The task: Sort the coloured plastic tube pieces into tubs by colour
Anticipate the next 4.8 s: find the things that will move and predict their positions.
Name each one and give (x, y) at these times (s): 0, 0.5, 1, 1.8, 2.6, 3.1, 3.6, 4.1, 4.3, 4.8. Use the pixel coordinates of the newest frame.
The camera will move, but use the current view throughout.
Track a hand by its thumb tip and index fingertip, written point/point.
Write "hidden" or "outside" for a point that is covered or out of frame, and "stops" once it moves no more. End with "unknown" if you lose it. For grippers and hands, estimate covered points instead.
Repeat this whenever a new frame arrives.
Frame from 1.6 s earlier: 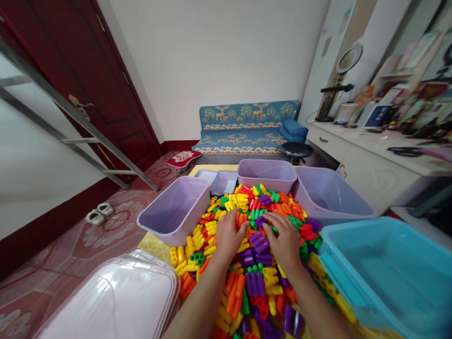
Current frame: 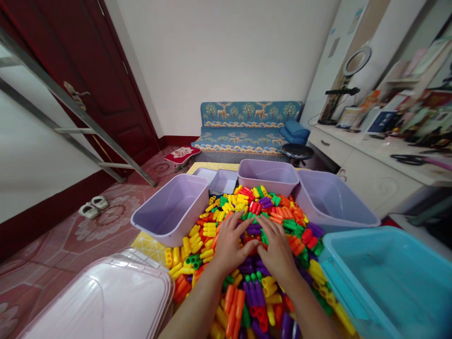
green tube piece: hidden (256, 231) (255, 233) (343, 234) (367, 275) stops
purple tube piece: hidden hidden hidden hidden (259, 229) (257, 232) (263, 229) (255, 240) (255, 240) hidden
small green tube piece: hidden hidden hidden (259, 246) (259, 246) (255, 247) (251, 232) hidden hidden hidden
left hand: (257, 240)/(254, 218) (253, 241)/(251, 218) (246, 236)/(254, 224) (251, 241)/(253, 224) (249, 239)/(249, 221) (263, 266)/(256, 224) (249, 237)/(252, 227) (240, 232)/(239, 221) (244, 233)/(234, 212) (246, 243)/(245, 215)
right hand: (261, 240)/(255, 218) (271, 244)/(268, 230) (258, 242)/(256, 225) (321, 235)/(322, 231) (263, 232)/(260, 227) (259, 235)/(258, 229) (266, 235)/(264, 227) (272, 226)/(273, 220) (276, 218)/(283, 208) (257, 230)/(258, 211)

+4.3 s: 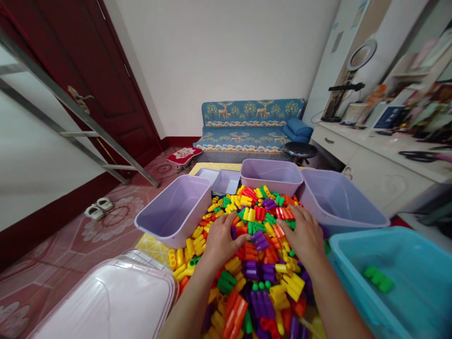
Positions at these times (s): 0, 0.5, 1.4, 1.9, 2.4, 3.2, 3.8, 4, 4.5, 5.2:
yellow tube piece: hidden hidden (273, 236) (277, 226) (330, 210) (329, 205) hidden hidden hidden hidden
small yellow tube piece: hidden hidden (251, 238) (246, 229) (246, 226) stops
orange tube piece: hidden hidden hidden hidden (270, 220) (270, 220) (273, 220) (269, 222) (269, 205) hidden
left hand: (247, 234)/(238, 213) (250, 243)/(248, 215) (245, 228)/(249, 221) (252, 235)/(249, 229) (246, 231)/(248, 228) (247, 231)/(249, 228) (250, 232)/(249, 228) stops
right hand: (280, 218)/(287, 207) (260, 231)/(262, 212) (282, 232)/(277, 222) (274, 226)/(281, 224) (318, 210)/(327, 211) (323, 205)/(325, 205) (269, 220)/(268, 214) (269, 219)/(268, 215) (271, 201)/(272, 196) (268, 210)/(267, 204)

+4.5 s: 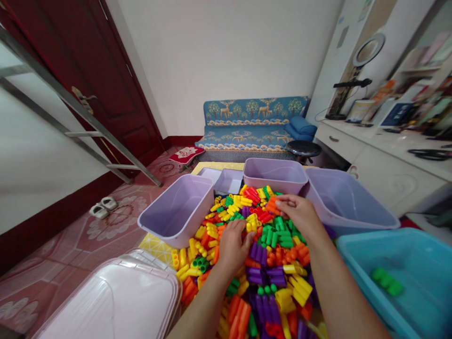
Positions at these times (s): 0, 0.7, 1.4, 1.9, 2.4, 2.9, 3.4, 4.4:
purple tube piece: hidden (272, 211) (263, 228) (231, 216) (188, 202) stops
left hand: (252, 233)/(252, 228) (254, 233)/(252, 230) (254, 231)/(250, 216) (234, 219)/(228, 213) (187, 210)/(188, 201) (233, 225)/(233, 210) (245, 231)/(251, 221) (251, 236)/(245, 213)
right hand: (275, 201)/(275, 197) (272, 211)/(270, 205) (264, 224)/(263, 221) (260, 231)/(258, 221) (266, 231)/(261, 226) (271, 229)/(267, 223) (262, 238)/(258, 222) (264, 227)/(256, 210)

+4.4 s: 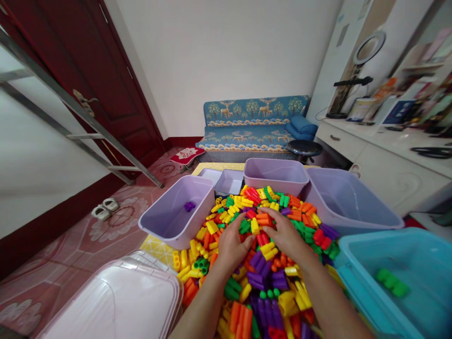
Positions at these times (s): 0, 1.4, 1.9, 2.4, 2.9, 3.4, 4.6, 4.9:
green tube piece: hidden hidden hidden hidden hidden hidden (284, 232) (330, 214)
red tube piece: hidden (228, 197) (228, 181) stops
left hand: (253, 237)/(246, 213) (231, 202)/(225, 195) (246, 218)/(246, 202) (250, 234)/(252, 224) (256, 235)/(256, 228) stops
right hand: (265, 228)/(257, 210) (256, 219)/(254, 215) (255, 223)/(252, 216) (259, 234)/(252, 224) (260, 235)/(259, 233) (285, 232)/(282, 224) (278, 230)/(278, 226) (327, 224)/(328, 219)

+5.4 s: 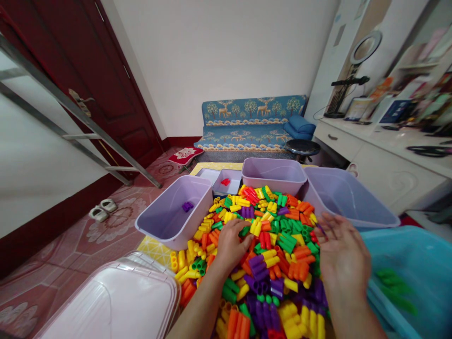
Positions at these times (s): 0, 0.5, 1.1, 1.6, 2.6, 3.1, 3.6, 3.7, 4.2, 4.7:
green tube piece: (356, 243) (395, 282) stops
yellow tube piece: hidden hidden (258, 218) (258, 218) (315, 200) (308, 207) hidden hidden hidden hidden
left hand: (252, 236)/(252, 226) (252, 236)/(252, 225) (246, 228)/(246, 215) (244, 227)/(246, 215) (246, 227)/(247, 216) (246, 227)/(247, 216) (246, 227)/(247, 216) (246, 227)/(248, 216) (243, 228)/(246, 215) (256, 238)/(256, 218)
right hand: (342, 224)/(332, 214) (279, 228)/(277, 215) (268, 237)/(255, 229) (262, 223)/(255, 210) (313, 204)/(318, 199) (311, 211)/(316, 209) (305, 206)/(313, 196) (288, 213)/(288, 205) (262, 223)/(255, 222) (265, 224)/(261, 215)

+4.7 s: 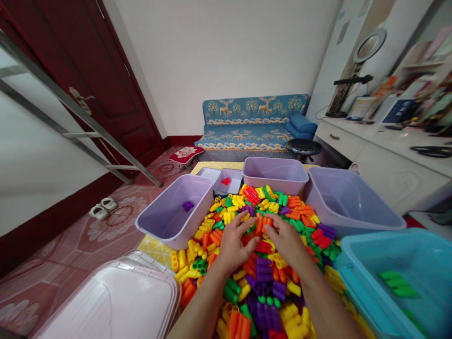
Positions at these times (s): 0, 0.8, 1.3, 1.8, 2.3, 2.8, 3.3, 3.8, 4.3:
orange tube piece: (266, 223) (270, 190) hidden hidden hidden hidden hidden hidden hidden
red tube piece: hidden hidden hidden hidden (259, 227) (260, 230) (247, 223) (233, 187) (228, 187)
left hand: (257, 238)/(258, 218) (251, 233)/(257, 230) (251, 233)/(257, 230) (250, 232)/(255, 232) (242, 225)/(241, 219) (249, 226)/(254, 228) (245, 225)/(243, 223) (235, 193)/(227, 182) (235, 228)/(238, 212)
right hand: (267, 224)/(262, 215) (271, 193)/(274, 191) (273, 188)/(276, 180) (259, 218)/(250, 209) (268, 232)/(269, 232) (264, 238)/(260, 222) (261, 227)/(256, 222) (260, 231)/(254, 231) (260, 232)/(255, 230)

